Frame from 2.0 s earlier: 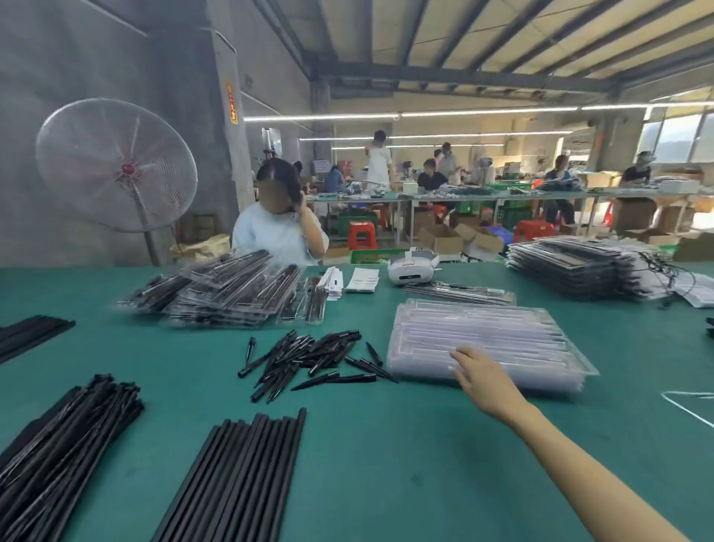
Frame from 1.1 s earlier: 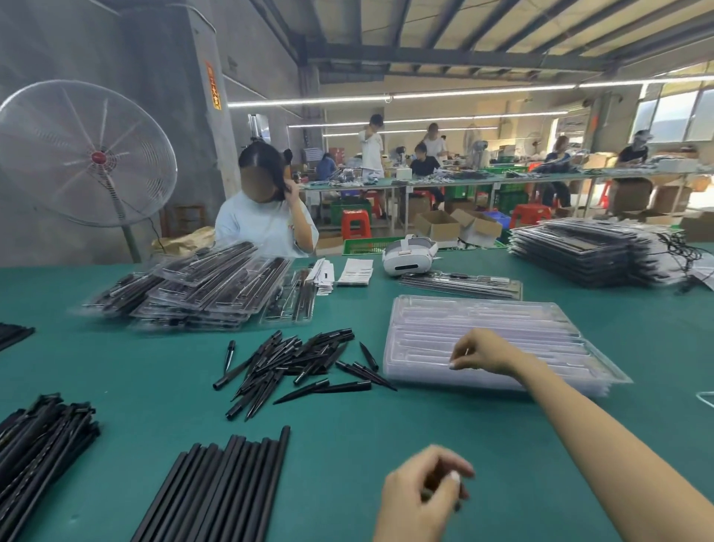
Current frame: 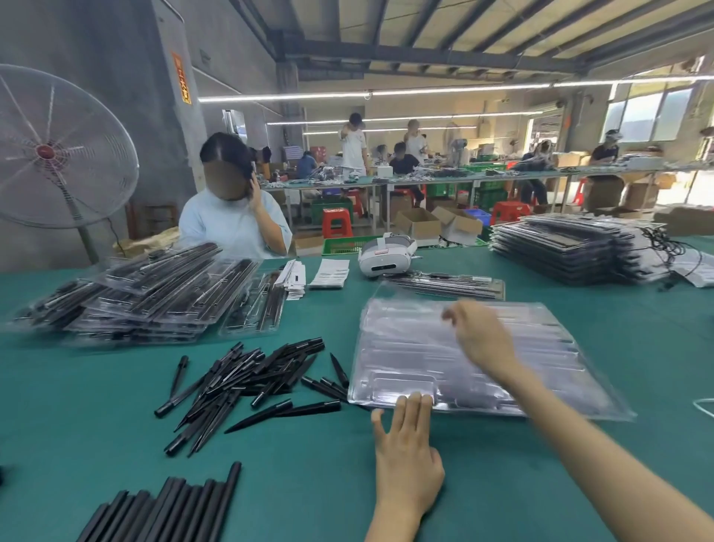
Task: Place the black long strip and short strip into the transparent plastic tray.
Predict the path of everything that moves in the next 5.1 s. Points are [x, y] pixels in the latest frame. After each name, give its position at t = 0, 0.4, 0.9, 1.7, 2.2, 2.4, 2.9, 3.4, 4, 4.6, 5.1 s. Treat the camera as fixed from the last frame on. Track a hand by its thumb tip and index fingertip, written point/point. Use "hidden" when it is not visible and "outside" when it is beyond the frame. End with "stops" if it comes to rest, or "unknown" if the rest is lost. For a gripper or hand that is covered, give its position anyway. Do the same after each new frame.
transparent plastic clamshell tray: [474, 352] [472, 348] [472, 341] hidden hidden hidden outside outside stops
long black strip: [224, 503] [224, 503] [224, 503] [224, 503] [224, 503] [224, 503] outside outside outside outside outside
left hand: [437, 497]/[430, 433] [441, 444]/[429, 409] [408, 400]/[436, 382] unknown
right hand: [454, 309]/[442, 319] [424, 361]/[430, 357] [486, 282]/[469, 279] unknown

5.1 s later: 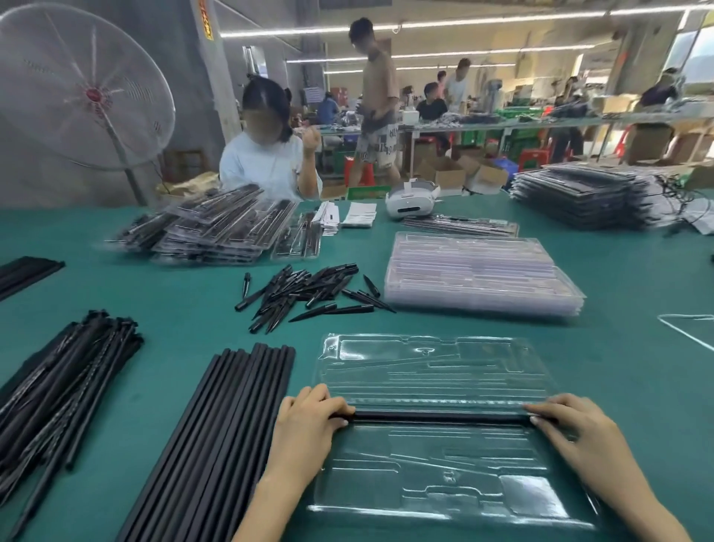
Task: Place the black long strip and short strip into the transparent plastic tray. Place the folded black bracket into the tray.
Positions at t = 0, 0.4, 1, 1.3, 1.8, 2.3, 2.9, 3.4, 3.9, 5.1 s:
long black strip: [437, 418] [435, 413] [427, 410] [429, 410] [425, 408] [442, 409] [434, 408] stops
short black pointed strip: [351, 310] [351, 310] [416, 370] [465, 417] [477, 448] stops
bundle of folded black brackets: [61, 402] [61, 402] [61, 402] [61, 402] [61, 402] [61, 402] outside [24, 433] [108, 445] [122, 424]
folded black bracket: hidden hidden hidden hidden hidden hidden hidden hidden [140, 451] [233, 382]
left hand: [349, 412]/[357, 405] [335, 361]/[339, 356] [312, 303]/[312, 298] [448, 408]/[454, 399] [470, 434]/[466, 427] [431, 414]/[435, 406] [100, 368]/[57, 350] [84, 399]/[23, 417] [162, 391]/[100, 410] [288, 317]/[299, 273]
right hand: [539, 432]/[527, 418] [534, 435]/[521, 413] [520, 400]/[520, 403] [536, 423]/[523, 408] [537, 422]/[523, 413] [463, 432]/[449, 424] [136, 370]/[137, 376] [62, 410]/[106, 403] [154, 402]/[176, 392] outside

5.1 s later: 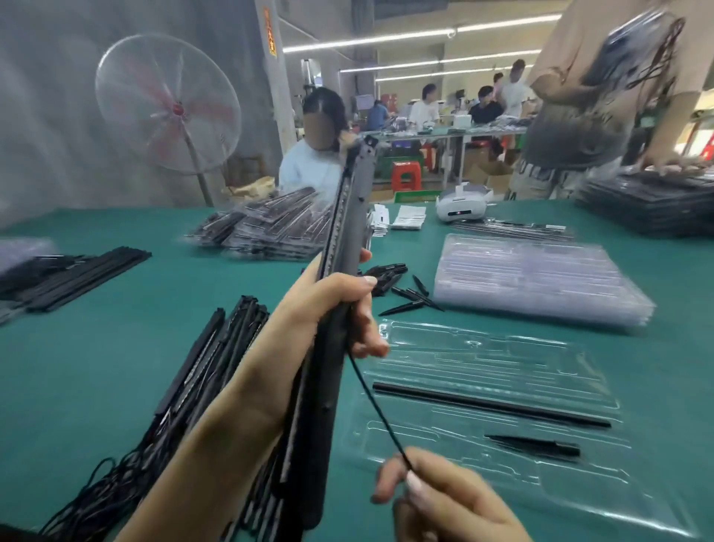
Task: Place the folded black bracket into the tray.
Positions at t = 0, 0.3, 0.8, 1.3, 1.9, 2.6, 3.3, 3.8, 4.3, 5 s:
folded black bracket: [329, 335] [461, 363] [561, 395] [534, 381] [493, 427] [482, 421] [485, 423] [480, 427] [483, 427] [487, 423]
left hand: [370, 289]/[376, 255] [442, 282]/[453, 275] [474, 316]/[474, 313] [429, 358]/[429, 355] [401, 380]/[390, 375] [436, 407]/[449, 383] [432, 409]/[436, 375] [426, 397]/[425, 367] [415, 404]/[441, 393] [512, 498]/[511, 475]
right hand: [416, 526]/[378, 537] [575, 441]/[527, 397] [687, 495]/[674, 462] [654, 431]/[630, 396] [584, 485]/[569, 439] [553, 439]/[552, 424] [585, 430]/[578, 424] [589, 473]/[585, 478] [580, 467]/[587, 458] [625, 430]/[631, 450]

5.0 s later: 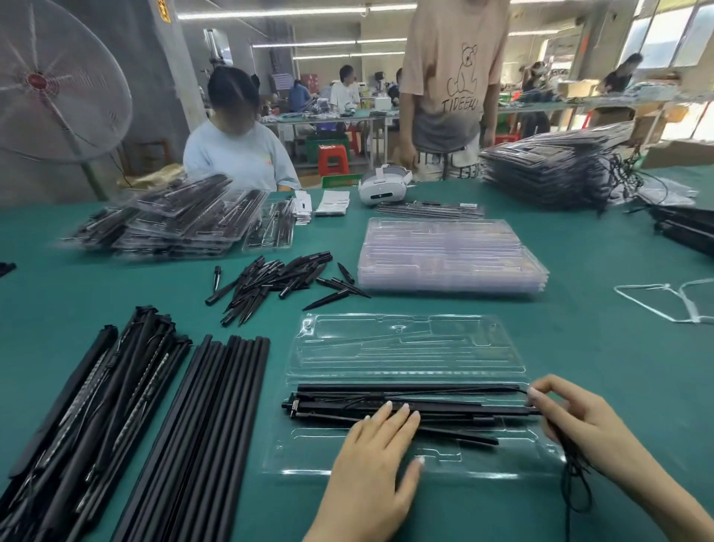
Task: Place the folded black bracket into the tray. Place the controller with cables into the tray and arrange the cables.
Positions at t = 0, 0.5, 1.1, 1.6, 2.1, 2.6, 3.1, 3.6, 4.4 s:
black controller with cables: hidden hidden hidden [336, 347] [349, 456] [352, 460] [374, 434] [413, 460] [406, 456]

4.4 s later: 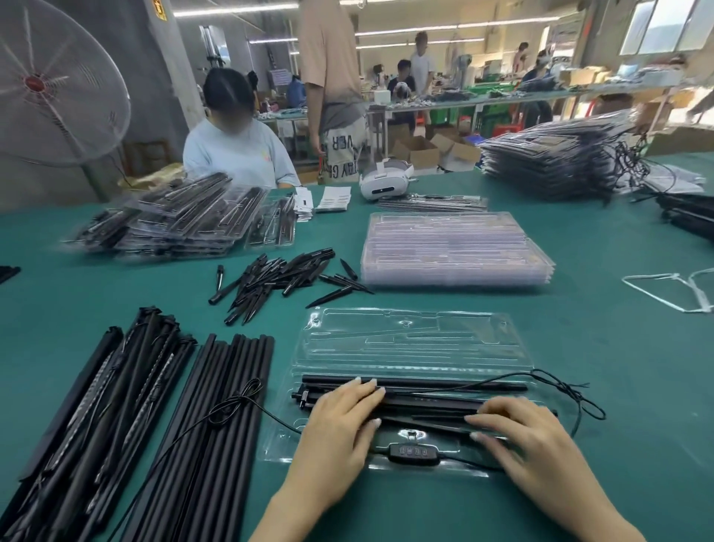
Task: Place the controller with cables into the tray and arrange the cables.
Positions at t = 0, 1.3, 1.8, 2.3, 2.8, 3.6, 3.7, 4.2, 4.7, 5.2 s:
left hand: [380, 414]/[390, 379] [379, 396]/[388, 365] [378, 400]/[372, 358] [370, 392]/[377, 359] [373, 386]/[382, 362] [393, 408]/[382, 359] [423, 418]/[421, 365] [460, 412]/[464, 378] [457, 413]/[464, 377] [492, 447]/[469, 382]
right hand: [473, 427]/[468, 422] [475, 408]/[466, 392] [476, 413]/[476, 414] [492, 410]/[487, 414] [502, 408]/[494, 406] [644, 428]/[558, 394] [628, 411]/[562, 393] [591, 403]/[559, 400] [559, 400]/[551, 366] [569, 418]/[545, 385]

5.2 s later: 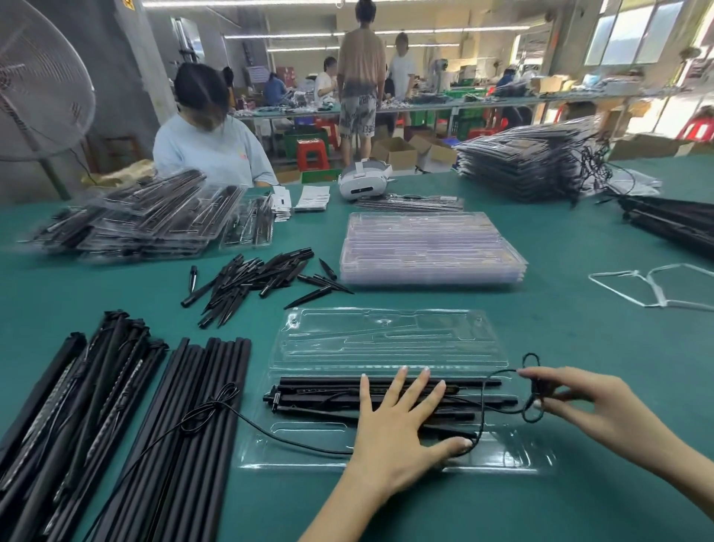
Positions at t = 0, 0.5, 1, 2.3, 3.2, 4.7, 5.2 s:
left hand: [470, 442]/[447, 379] [464, 444]/[446, 376] [466, 446]/[445, 375] [467, 449]/[446, 376] [467, 449]/[447, 376] [466, 447]/[446, 376] [442, 412]/[442, 373]
right hand: [542, 410]/[520, 379] [533, 411]/[525, 411] [537, 419]/[507, 415] [521, 474]/[512, 477] [530, 407]/[500, 412] [516, 394]/[499, 384] [499, 457]/[466, 438]

